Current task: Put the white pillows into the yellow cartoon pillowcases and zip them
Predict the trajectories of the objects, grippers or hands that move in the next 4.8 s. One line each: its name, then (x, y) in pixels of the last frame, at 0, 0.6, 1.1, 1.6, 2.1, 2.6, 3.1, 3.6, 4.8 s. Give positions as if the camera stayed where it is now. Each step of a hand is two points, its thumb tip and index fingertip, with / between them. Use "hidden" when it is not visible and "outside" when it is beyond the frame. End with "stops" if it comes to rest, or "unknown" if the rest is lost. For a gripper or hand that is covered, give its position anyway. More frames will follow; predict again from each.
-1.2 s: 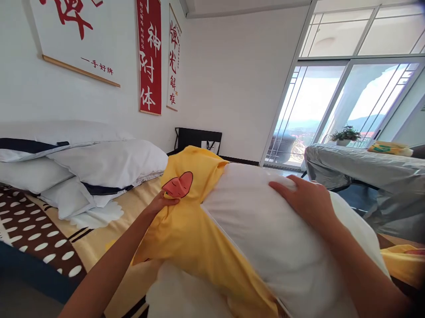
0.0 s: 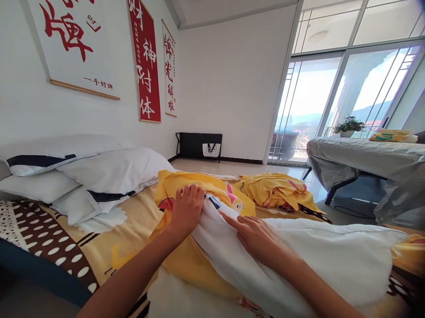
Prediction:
white pillow: (299, 261) (297, 250) (284, 259) (296, 252) (288, 262) (271, 261) (280, 261) (283, 255) (288, 254)
yellow cartoon pillowcase: (189, 234) (188, 216) (190, 216) (197, 218) (196, 217) (202, 215) (207, 221) (203, 227) (205, 227)
left hand: (200, 198)/(203, 192) (228, 202)/(227, 202) (226, 214)/(223, 214) (250, 213)/(249, 215) (262, 235)/(263, 233) (172, 181)/(168, 173) (195, 192)/(193, 189) (179, 187)/(185, 198) (187, 195)/(186, 200)
right hand: (242, 228)/(219, 212) (225, 222)/(221, 225) (248, 224)/(250, 215) (247, 221)/(246, 229) (244, 197)/(239, 183) (247, 192)/(247, 199) (253, 200)/(256, 208) (209, 190)/(209, 196) (205, 203)/(200, 208)

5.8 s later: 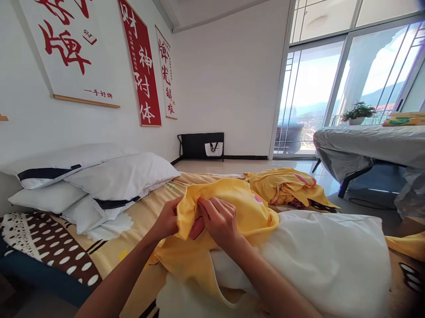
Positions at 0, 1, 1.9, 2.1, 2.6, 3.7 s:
white pillow: (296, 256) (280, 251) (286, 243) (283, 242) (287, 250) (288, 252)
yellow cartoon pillowcase: (209, 230) (207, 216) (203, 219) (201, 221) (200, 227) (198, 228)
right hand: (202, 204)/(199, 210) (240, 181)/(239, 185) (204, 195)/(200, 196) (202, 197)/(202, 204) (196, 206)/(203, 209) (196, 203)/(190, 200)

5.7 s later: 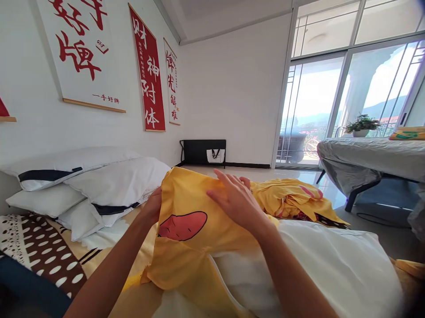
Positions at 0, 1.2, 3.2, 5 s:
white pillow: (302, 265) (291, 273) (258, 245) (257, 231)
yellow cartoon pillowcase: (199, 234) (197, 227) (182, 219) (209, 262)
right hand: (208, 191)/(212, 183) (241, 201)/(241, 203) unknown

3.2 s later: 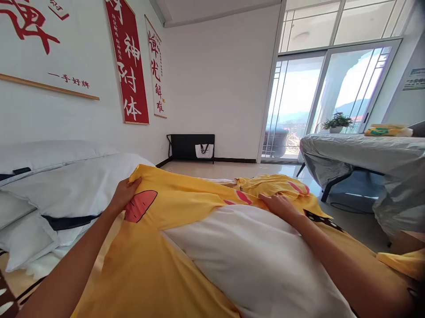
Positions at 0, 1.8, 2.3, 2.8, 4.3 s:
white pillow: (252, 256) (251, 239) (255, 252) (247, 276) outside
yellow cartoon pillowcase: (163, 230) (194, 289) (195, 286) (182, 285) (183, 256)
left hand: (143, 177)/(142, 181) (232, 268)/(229, 270) (231, 262)/(213, 264) (210, 242)/(209, 244) (235, 297)/(229, 302)

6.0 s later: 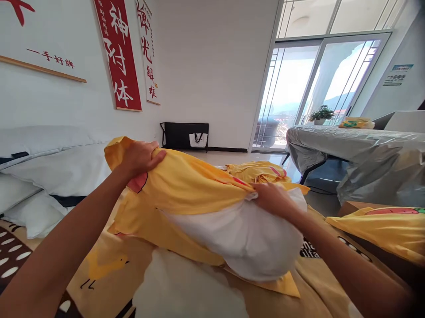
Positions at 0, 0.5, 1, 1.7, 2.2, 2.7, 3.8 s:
white pillow: (236, 230) (233, 216) (232, 217) (242, 216) (241, 218) (242, 217) (239, 215)
yellow cartoon pillowcase: (179, 194) (165, 218) (188, 241) (192, 240) (189, 240) stops
left hand: (162, 154)/(154, 157) (167, 152)/(160, 160) (199, 214)/(204, 209) (204, 201)/(204, 197) (205, 192)/(203, 194) (192, 216)/(191, 218) (188, 210)/(187, 212)

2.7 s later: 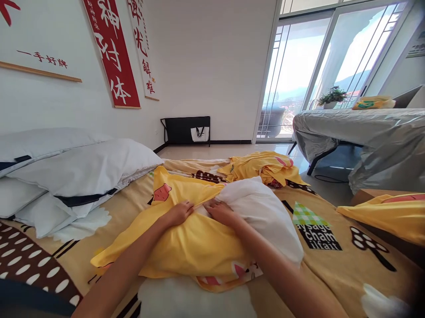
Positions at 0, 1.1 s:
right hand: (212, 214)/(205, 209) (217, 209)/(219, 213)

